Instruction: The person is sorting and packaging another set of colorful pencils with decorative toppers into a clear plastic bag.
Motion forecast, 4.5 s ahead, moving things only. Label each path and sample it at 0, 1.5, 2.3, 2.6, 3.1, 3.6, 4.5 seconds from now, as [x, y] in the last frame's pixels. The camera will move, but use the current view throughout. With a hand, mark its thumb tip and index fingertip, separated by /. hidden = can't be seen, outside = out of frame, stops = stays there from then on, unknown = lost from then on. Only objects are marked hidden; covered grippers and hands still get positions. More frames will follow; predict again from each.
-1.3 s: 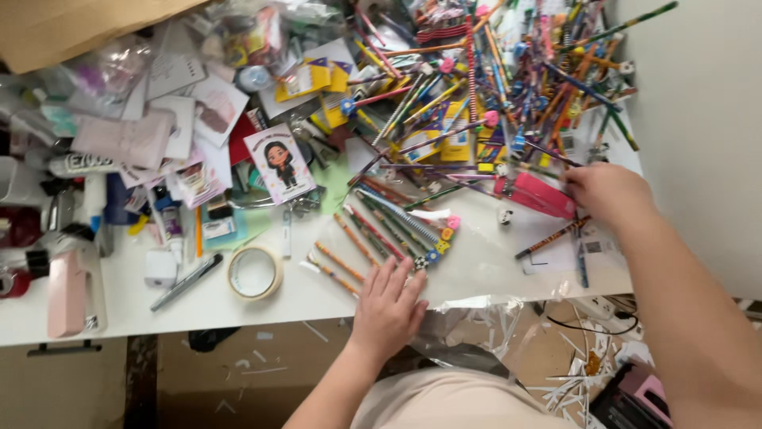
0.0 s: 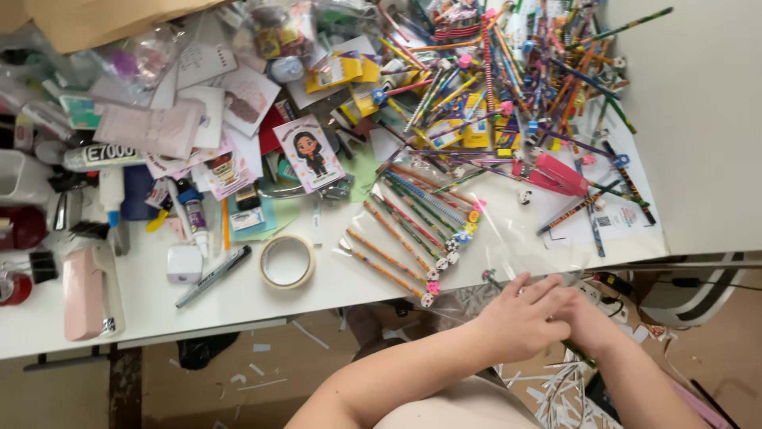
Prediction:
dark green pencil with topper: [536, 317] [405, 264] [359, 240] [399, 264] stops
left hand: [553, 338]/[555, 337] [567, 343]/[558, 353] [417, 263]/[421, 247] [399, 268]/[392, 237] [403, 274]/[397, 238] [404, 273]/[401, 240] [409, 280]/[403, 243]
right hand: [541, 334]/[520, 324] [455, 302]/[450, 292] [435, 292]/[428, 278] [434, 295]/[428, 274] [437, 291]/[429, 278] [436, 289]/[418, 265] [435, 296]/[430, 284]

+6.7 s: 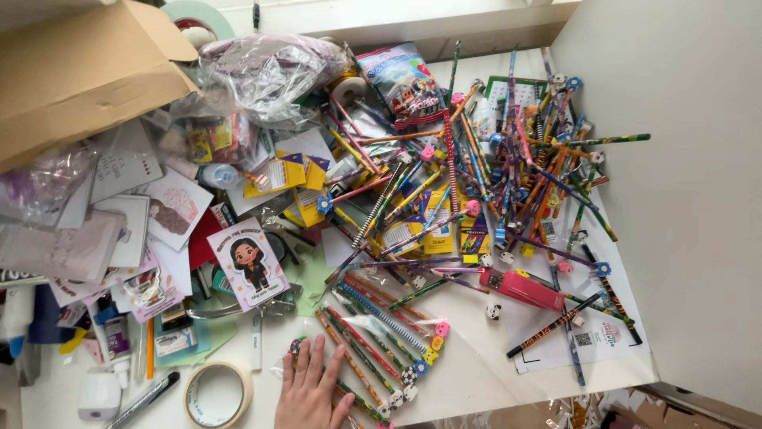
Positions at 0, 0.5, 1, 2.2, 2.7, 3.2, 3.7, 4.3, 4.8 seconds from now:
blue patterned pencil: hidden hidden hidden outside outside outside outside outside [385, 415]
round yellow smiley topper: hidden hidden [574, 231] [555, 402] outside outside outside [412, 414] outside
small clear wrapper: hidden hidden [577, 218] [537, 393] outside outside [585, 428] outside outside
left hand: [356, 401]/[342, 354] [358, 398]/[342, 353] [355, 398]/[338, 354] outside outside outside outside outside outside

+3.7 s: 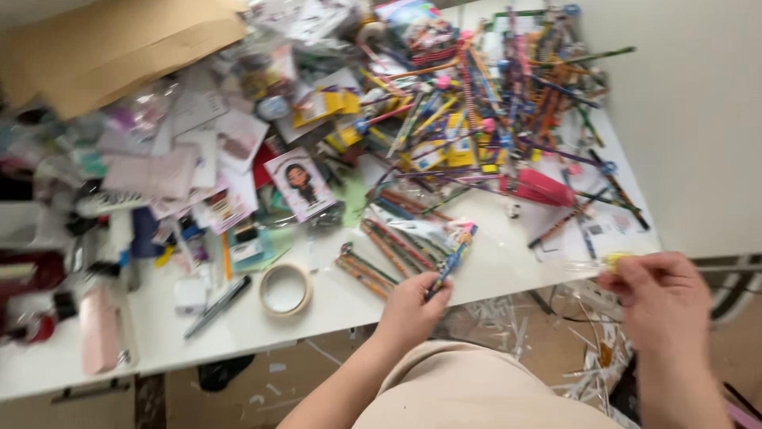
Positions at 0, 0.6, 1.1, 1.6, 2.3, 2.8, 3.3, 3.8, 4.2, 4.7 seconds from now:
blue patterned pencil: [448, 267] [400, 260] [437, 246] [412, 243] [401, 210] [454, 215] [541, 223] [529, 185] [535, 201] [507, 195]
round yellow smiley topper: [617, 262] [447, 275] [444, 296] [415, 299] [412, 273] [462, 280] [525, 290] [585, 262] [600, 264] [584, 258]
small clear wrapper: [593, 267] [429, 291] [449, 314] [415, 314] [419, 294] [466, 302] [527, 317] [564, 261] [578, 264] [561, 253]
left hand: [447, 298]/[447, 302] [409, 296]/[406, 290] [434, 288]/[432, 284] [415, 276]/[414, 275] [404, 242]/[404, 240] [461, 249]/[458, 249] [537, 256]/[534, 252] [515, 223]/[507, 211] [518, 208]/[517, 196] [551, 255]/[539, 249]
right hand: [621, 266]/[633, 271] [454, 289]/[456, 273] [455, 290]/[457, 280] [433, 300]/[430, 290] [433, 291]/[429, 283] [473, 305]/[477, 287] [532, 290]/[529, 281] [596, 273]/[606, 273] [608, 278]/[616, 271] [592, 271]/[600, 270]

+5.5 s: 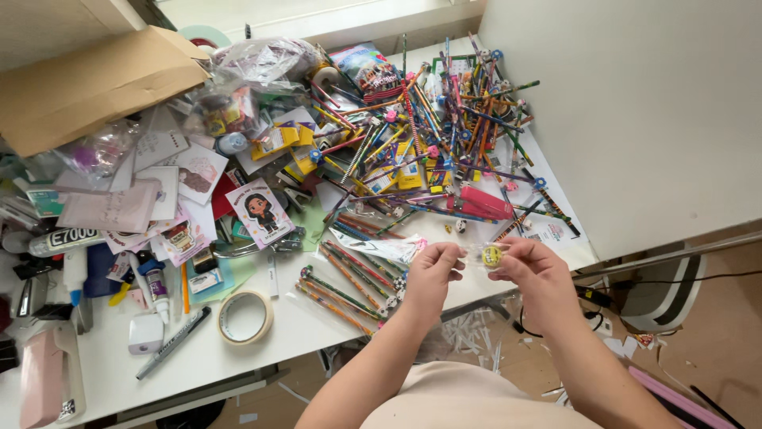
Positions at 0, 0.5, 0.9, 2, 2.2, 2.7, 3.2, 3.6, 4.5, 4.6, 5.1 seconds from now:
round yellow smiley topper: [491, 256] [465, 266] [478, 277] [491, 315] [494, 308] [501, 315] [494, 318] [482, 318] [503, 319] [505, 319] [497, 303]
small clear wrapper: [474, 256] [450, 267] [465, 281] [484, 306] [496, 297] [492, 322] [487, 329] [478, 331] [499, 335] [504, 337] [493, 295]
left hand: [458, 252]/[463, 260] [428, 260]/[430, 273] [456, 287]/[459, 279] [478, 322]/[473, 306] [482, 317]/[479, 312] [493, 320]/[484, 310] [488, 328]/[475, 317] [475, 318]/[474, 327] [505, 326]/[500, 313] [508, 327]/[503, 318] [498, 303]/[486, 309]
right hand: [503, 265]/[508, 268] [473, 266]/[486, 256] [483, 275]/[492, 268] [508, 315]/[500, 314] [510, 307]/[505, 307] [512, 324]/[511, 321] [507, 336]/[502, 317] [501, 327]/[492, 320] [513, 322]/[510, 317] [511, 316]/[514, 312] [509, 303]/[505, 303]

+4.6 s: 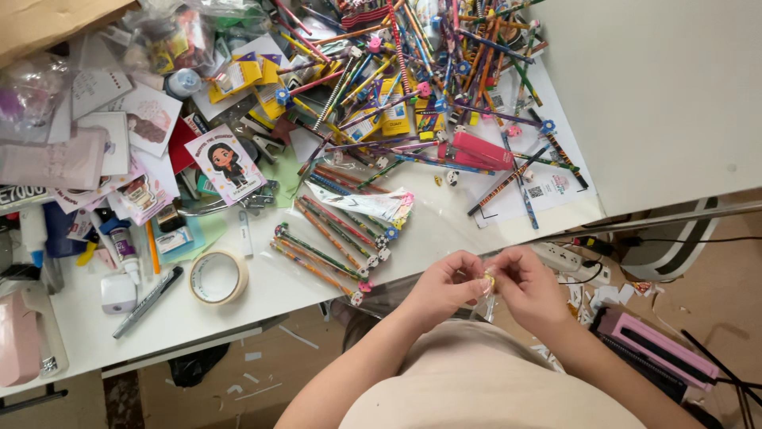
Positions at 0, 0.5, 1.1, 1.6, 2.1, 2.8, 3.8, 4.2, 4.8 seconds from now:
round yellow smiley topper: [489, 280] [482, 264] [488, 254] [508, 249] [464, 225] [447, 236] [442, 239] [451, 236] [464, 230]
small clear wrapper: [487, 299] [477, 256] [477, 271] [483, 225] hidden hidden hidden hidden hidden
green patterned pencil: [550, 163] [550, 163] [550, 163] [550, 163] [550, 163] [531, 166] [520, 170] [547, 161] [518, 247]
left hand: [492, 290]/[487, 279] [482, 264]/[469, 270] [482, 252]/[468, 258] [505, 234]/[488, 197] [464, 224]/[468, 219] [449, 227]/[448, 225] [443, 246]/[448, 235] [439, 243]/[444, 237] [480, 231]/[480, 245]
right hand: [496, 277]/[500, 273] [494, 264]/[490, 264] [485, 275]/[490, 263] [518, 256]/[519, 248] [517, 216]/[526, 205] [552, 180]/[550, 170] [519, 195]/[533, 199] [578, 187]/[581, 186] [545, 262]/[542, 251]

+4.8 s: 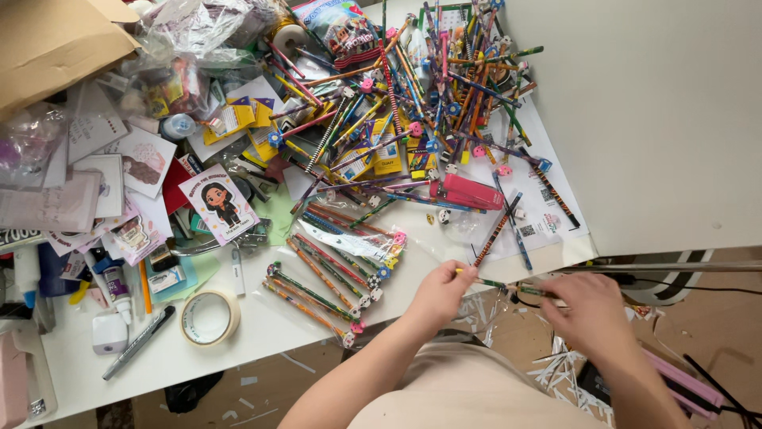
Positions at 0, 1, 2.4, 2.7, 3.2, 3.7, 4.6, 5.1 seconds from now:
round yellow smiley topper: [460, 272] [459, 260] [459, 298] [493, 337] [500, 333] [504, 363] [461, 294] [432, 315]
green patterned pencil: [514, 287] [593, 289] [536, 308] [573, 357] [560, 360] [585, 399] [473, 374] [432, 365]
yellow animal-shaped topper: hidden [504, 229] [490, 287] [521, 327] [526, 321] [526, 363] [535, 241] [526, 245]
left hand: [475, 274]/[476, 287] [464, 279]/[462, 253] [459, 317]/[458, 292] [497, 352]/[496, 333] [502, 359]/[499, 327] [495, 370]/[503, 368] [458, 294]/[461, 283] [426, 333]/[435, 305]
right hand: [542, 305]/[539, 292] [499, 248]/[517, 257] [481, 313]/[497, 281] [515, 347]/[528, 325] [526, 353]/[528, 318] [526, 375]/[530, 360] [548, 247]/[539, 236] [464, 342]/[457, 325]

